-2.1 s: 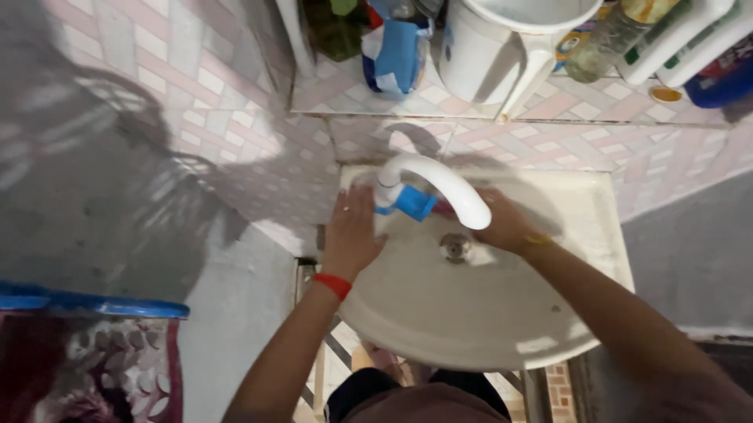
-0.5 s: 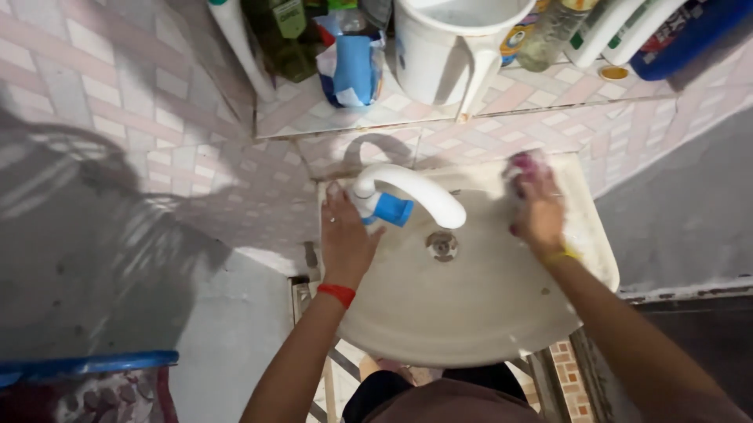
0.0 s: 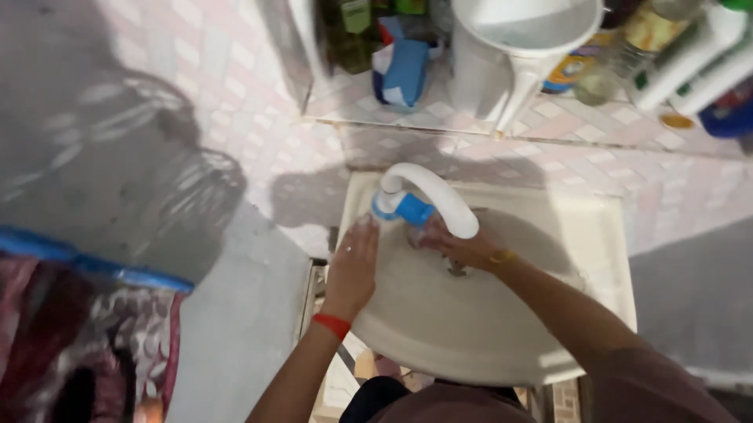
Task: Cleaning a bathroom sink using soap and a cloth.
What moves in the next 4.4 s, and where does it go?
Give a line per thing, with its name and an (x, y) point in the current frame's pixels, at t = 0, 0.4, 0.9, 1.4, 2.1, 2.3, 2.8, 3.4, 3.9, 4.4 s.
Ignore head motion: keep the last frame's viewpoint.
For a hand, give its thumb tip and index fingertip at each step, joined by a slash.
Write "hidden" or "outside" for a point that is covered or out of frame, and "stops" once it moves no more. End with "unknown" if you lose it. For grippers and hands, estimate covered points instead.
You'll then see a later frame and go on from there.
pink and white cloth: (420, 236) (403, 261) (533, 263) (462, 317) (559, 221) (586, 256) (618, 236) (621, 241) (638, 301) (459, 367)
left hand: (365, 256)/(370, 221) (374, 285)/(373, 246) (420, 300)/(394, 246) (398, 290)/(388, 267) (611, 338)/(581, 284) (613, 338)/(614, 298) (598, 281)/(591, 236) (602, 281)/(603, 240) (576, 371)/(605, 344) (454, 364)/(464, 331)
right hand: (436, 236)/(428, 223) (427, 271)/(403, 274) (534, 267)/(525, 258) (489, 332)/(455, 320) (588, 250)/(568, 228) (611, 287)/(593, 263) (611, 260)/(608, 247) (613, 247)/(610, 236) (638, 304)/(624, 298) (478, 332)/(465, 349)

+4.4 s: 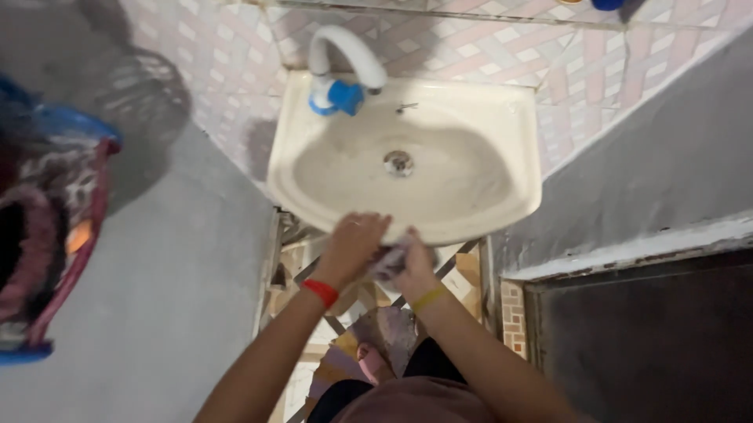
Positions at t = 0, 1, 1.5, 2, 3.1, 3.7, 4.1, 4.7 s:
pink and white cloth: (391, 260) (325, 193) (283, 179) (484, 191) (433, 201) (451, 207) (441, 131) (442, 180)
left hand: (380, 249)/(389, 218) (286, 251)/(290, 240) (278, 247)/(280, 239) (383, 232)/(375, 222) (411, 232)/(400, 235) (302, 199)/(280, 163) (335, 195)/(310, 145) (349, 197)/(324, 161)
right hand: (408, 228)/(396, 242) (339, 224)/(319, 205) (309, 212)/(280, 191) (498, 206)/(493, 196) (425, 219)/(426, 217) (454, 212)/(449, 201) (466, 139)/(449, 140) (450, 206)/(450, 206)

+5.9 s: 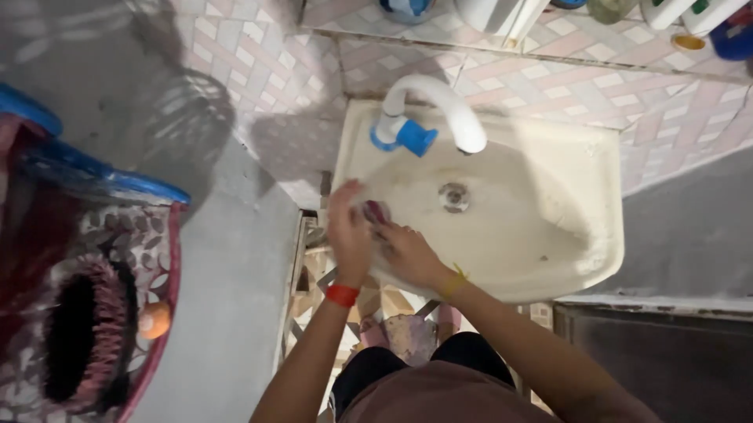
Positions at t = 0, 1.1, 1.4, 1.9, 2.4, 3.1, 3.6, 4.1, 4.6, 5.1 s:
pink and white cloth: (375, 216) (360, 260) (487, 266) (480, 259) (459, 241) (637, 260) (531, 240) (575, 229) (537, 212) (509, 241)
left hand: (356, 214)/(360, 188) (321, 228)/(320, 209) (342, 229)/(328, 206) (353, 228)/(362, 226) (401, 250)/(415, 264) (502, 188)/(514, 198) (459, 273)/(435, 237) (414, 232)/(392, 214) (464, 244)/(444, 200) (461, 256)/(433, 208)
right hand: (386, 250)/(379, 231) (384, 277)/(360, 281) (509, 270)/(494, 267) (478, 281)/(473, 272) (470, 230)/(460, 215) (667, 264)/(637, 228) (539, 230)/(525, 221) (597, 224)/(585, 207) (550, 211)/(542, 193) (511, 254)/(521, 238)

